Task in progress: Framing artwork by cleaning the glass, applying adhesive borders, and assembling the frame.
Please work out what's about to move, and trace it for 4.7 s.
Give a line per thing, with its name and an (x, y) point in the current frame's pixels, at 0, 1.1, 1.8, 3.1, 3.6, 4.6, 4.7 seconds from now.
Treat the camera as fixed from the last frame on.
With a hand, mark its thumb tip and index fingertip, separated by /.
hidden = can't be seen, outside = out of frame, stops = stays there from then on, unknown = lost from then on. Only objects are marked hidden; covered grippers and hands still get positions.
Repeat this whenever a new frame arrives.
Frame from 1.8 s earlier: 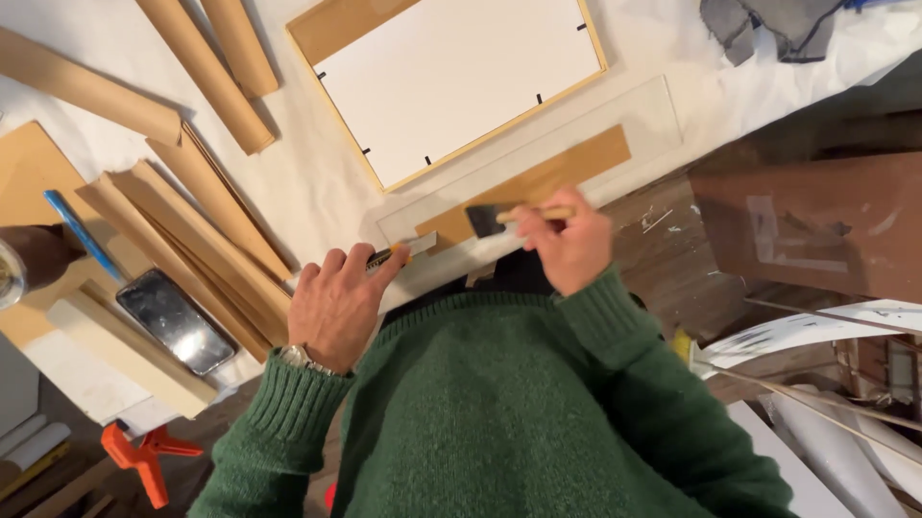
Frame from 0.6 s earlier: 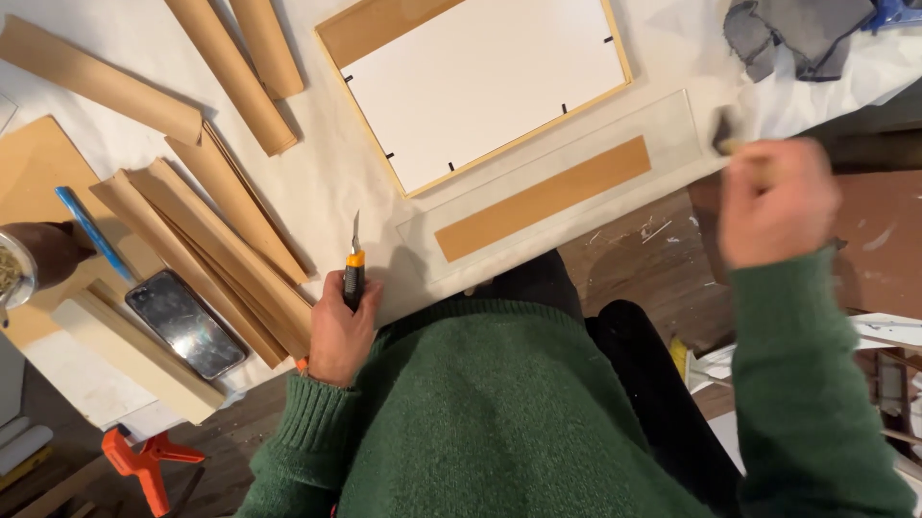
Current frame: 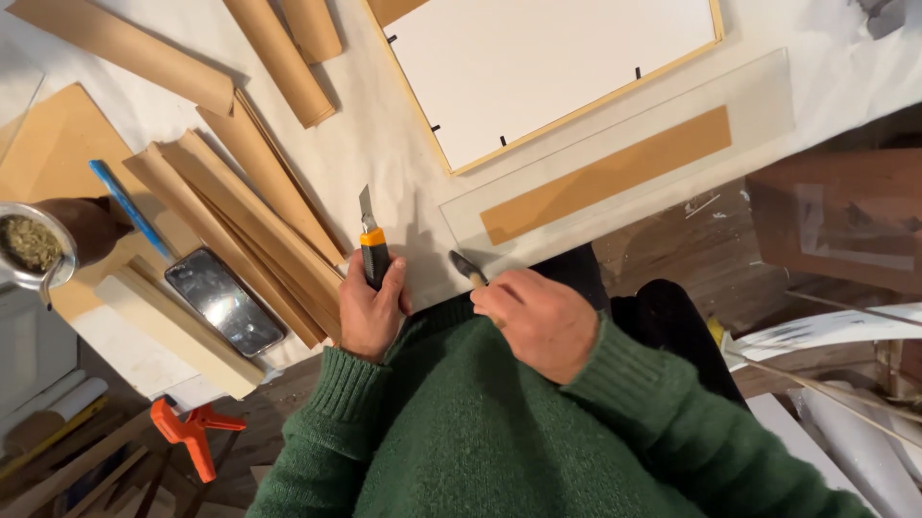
black foam brush with wooden handle: (477, 281) (665, 158) (663, 152) (749, 144) (887, 136) outside outside
yellow and black utility knife: (373, 249) (362, 249) (358, 249) (364, 215) (358, 222) (364, 248) (364, 248)
left hand: (400, 261)/(394, 265) (388, 261)/(383, 265) (389, 262)/(383, 259) (388, 272)/(366, 220) (390, 263)/(375, 271) (530, 279)/(533, 309) (529, 286)/(533, 313)
right hand: (501, 305)/(488, 294) (686, 155)/(693, 153) (686, 167)/(690, 163) (698, 186)/(700, 183) (882, 151)/(900, 145) outside (851, 56)/(814, 62)

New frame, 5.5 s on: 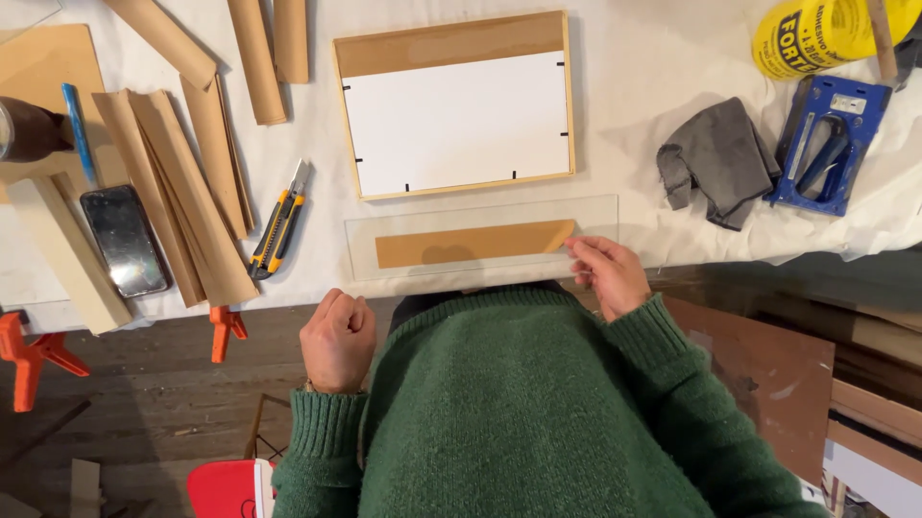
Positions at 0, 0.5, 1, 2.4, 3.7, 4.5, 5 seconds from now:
long brown paper tape strip: (475, 243) (465, 245) (408, 214) (449, 176) stops
left hand: (363, 299)/(346, 327) (357, 299)/(339, 323) (385, 273)/(367, 254) (450, 246)/(405, 192) (455, 244)/(408, 193) (456, 244)/(410, 193) (432, 238)/(373, 195)
right hand: (582, 246)/(570, 245) (567, 238)/(564, 226) (482, 195)/(488, 181) (561, 169)/(570, 171) stops

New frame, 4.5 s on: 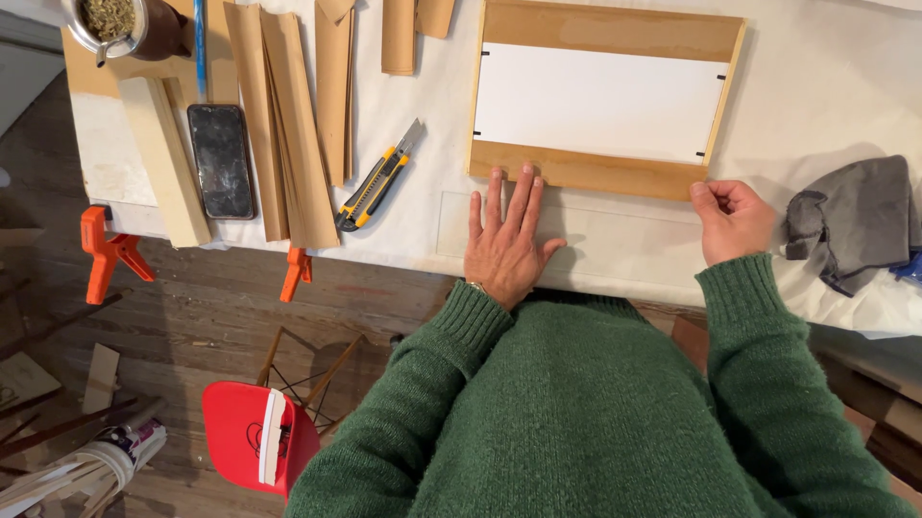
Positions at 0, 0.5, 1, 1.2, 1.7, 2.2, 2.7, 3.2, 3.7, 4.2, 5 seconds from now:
left hand: (566, 242)/(535, 178) (541, 229)/(495, 169) (652, 266)/(639, 190) (645, 268)/(631, 193) (627, 247)/(604, 179) (631, 244)/(604, 178) (651, 250)/(631, 183) (655, 249)/(634, 183) (688, 261)/(684, 190) (696, 260)/(690, 192) (491, 236)/(444, 190)
right hand: (696, 186)/(699, 192) (698, 186)/(701, 192) (702, 187)/(705, 195) (702, 193)/(706, 198) (700, 194)/(705, 202) (699, 191)/(705, 202) (701, 192)/(709, 204) (701, 193)/(719, 204) (732, 195)/(750, 198) (721, 200)/(752, 202) (803, 257)/(861, 233)

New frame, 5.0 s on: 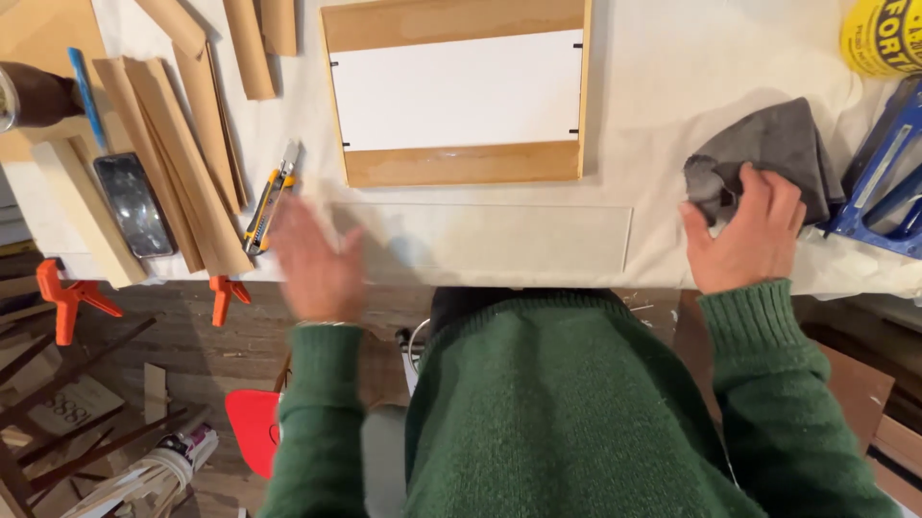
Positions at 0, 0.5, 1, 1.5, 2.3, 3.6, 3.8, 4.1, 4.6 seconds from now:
grey cloth: (756, 158) (772, 176) (686, 271) (530, 296) (368, 343) (578, 167) (562, 158) (425, 171) (421, 168)
left hand: (365, 232)/(304, 195) (496, 245)/(462, 185) (665, 269)/(663, 226) (453, 328)/(484, 286) (281, 334)/(276, 338) (322, 91)/(323, 109) (327, 86)/(337, 109) (328, 85)/(335, 108) (329, 87)/(330, 114)
right hand: (693, 209)/(743, 175) (796, 188)/(797, 192) (780, 273)/(738, 236) (530, 319)/(532, 289) (345, 365)/(354, 342) (557, 189)/(563, 131) (555, 169)/(542, 121) (439, 177)/(422, 137) (428, 162)/(411, 133)

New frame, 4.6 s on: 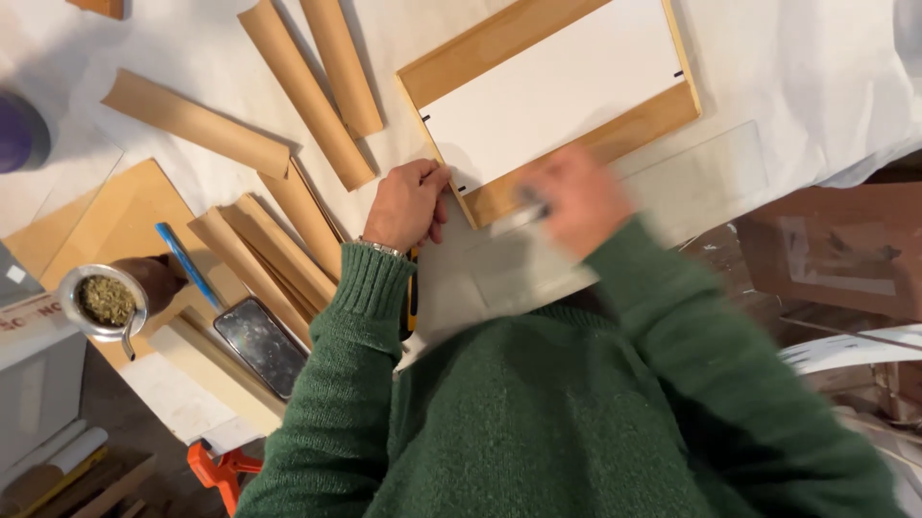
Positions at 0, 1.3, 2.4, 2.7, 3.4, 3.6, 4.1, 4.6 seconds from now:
grey cloth: (530, 203) (587, 146) (614, 135) (534, 191) (623, 131) (453, 227) (797, 40) (804, 93)
right hand: (560, 190)/(535, 172) (584, 171)/(591, 126) (626, 157)/(623, 109) (582, 194)/(573, 142) (613, 161)/(626, 118) (491, 238)/(475, 188) (763, 86)/outside (690, 124)/(696, 116)

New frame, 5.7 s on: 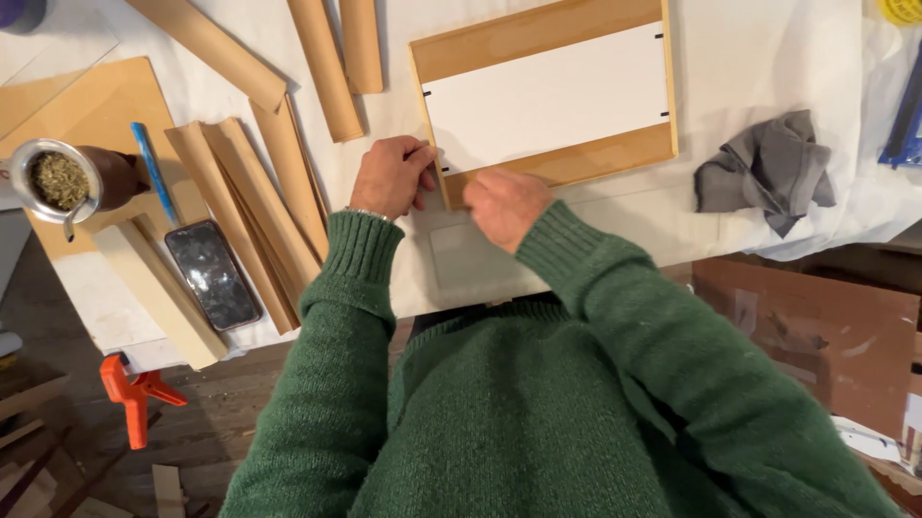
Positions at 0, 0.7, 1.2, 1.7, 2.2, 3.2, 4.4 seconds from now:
long brown paper tape strip: (559, 165) (559, 181) outside outside (579, 18) stops
wooden picture frame with white backing: (546, 96) (549, 113) outside (506, 13) (509, 33) stops
short curled brown paper tape strip: hidden hidden hidden hidden hidden (379, 68) (538, 239)
left hand: (432, 148)/(433, 170) (498, 30)/(464, 51) outside/(416, 47) (440, 118)/(447, 147) (435, 283)/(423, 257) (329, 321)/(322, 294) (498, 265)/(495, 253)
right hand: (478, 206)/(482, 206) (611, 184)/(604, 205) outside (621, 89)/(605, 129) (483, 247)/(481, 236) (366, 167)/(364, 170) (733, 254)/(764, 229)

